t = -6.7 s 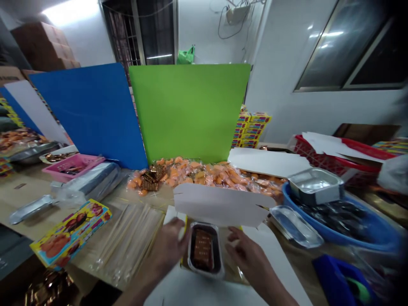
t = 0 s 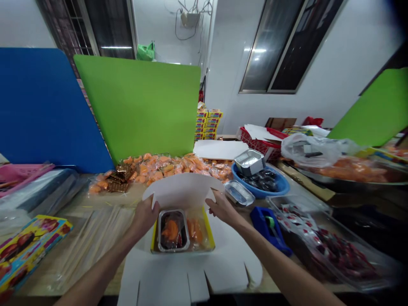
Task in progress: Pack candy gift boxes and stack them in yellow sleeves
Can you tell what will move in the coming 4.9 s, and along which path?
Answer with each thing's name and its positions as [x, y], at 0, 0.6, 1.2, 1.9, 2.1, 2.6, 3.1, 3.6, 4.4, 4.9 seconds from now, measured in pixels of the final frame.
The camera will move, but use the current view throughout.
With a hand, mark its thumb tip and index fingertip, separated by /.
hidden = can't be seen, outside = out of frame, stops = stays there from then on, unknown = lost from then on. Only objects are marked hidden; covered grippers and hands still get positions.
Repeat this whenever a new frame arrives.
yellow printed candy gift box: [183, 221] [184, 236] [184, 207] [184, 208] [183, 207] [184, 208] [184, 209] [184, 207] [187, 204] [199, 210]
left hand: [157, 200]/[158, 198] [161, 244]/[164, 218] [171, 206]/[169, 200] [171, 202]/[166, 197] [167, 201]/[163, 193] [158, 198]/[162, 201] [161, 206]/[165, 201] [165, 213]/[169, 199] [179, 202]/[184, 191] [188, 212]/[190, 200]
right hand: [208, 200]/[203, 199] [209, 249]/[205, 211] unknown

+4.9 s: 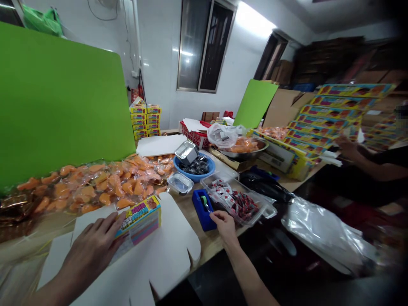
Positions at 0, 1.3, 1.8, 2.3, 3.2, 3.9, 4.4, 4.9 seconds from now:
yellow printed candy gift box: [134, 224] [150, 225] [155, 221] outside outside stops
white flat box blank: [127, 259] [127, 259] [127, 259] [127, 259] [105, 294] [122, 266] [167, 256] [134, 273]
strip of clear tape: [209, 211] [135, 243] hidden hidden hidden hidden hidden hidden
left hand: [120, 233]/[124, 217] [132, 245]/[132, 224] [135, 250]/[130, 226] unknown
right hand: [211, 213]/[211, 215] [132, 248]/[136, 259] [141, 277]/[144, 275] outside outside [187, 197]/[182, 198] unknown

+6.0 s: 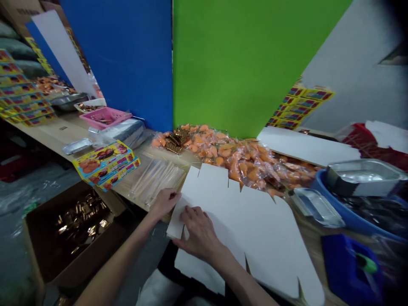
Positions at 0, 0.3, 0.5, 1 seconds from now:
left hand: [181, 193]/[175, 203] [180, 201]/[174, 210] [180, 203]/[175, 211] [181, 207]/[172, 217]

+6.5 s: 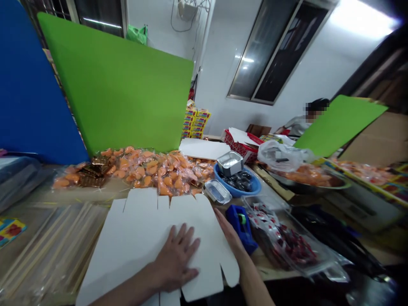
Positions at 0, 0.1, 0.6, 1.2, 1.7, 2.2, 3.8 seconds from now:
white flat box blank: [159, 242] [161, 240] [150, 248] [154, 255] [156, 245] [169, 239] [166, 255]
left hand: [196, 271]/[201, 239] [198, 274]/[203, 241] [201, 276]/[200, 243] [208, 288]/[209, 283] [205, 257]/[197, 262] [188, 218]/[190, 202] [108, 224]/[107, 230]
right hand: [226, 213]/[216, 204] [207, 220]/[209, 206] [214, 235]/[203, 227] [234, 273]/[224, 272] [223, 246]/[220, 238] [202, 204]/[202, 202] outside

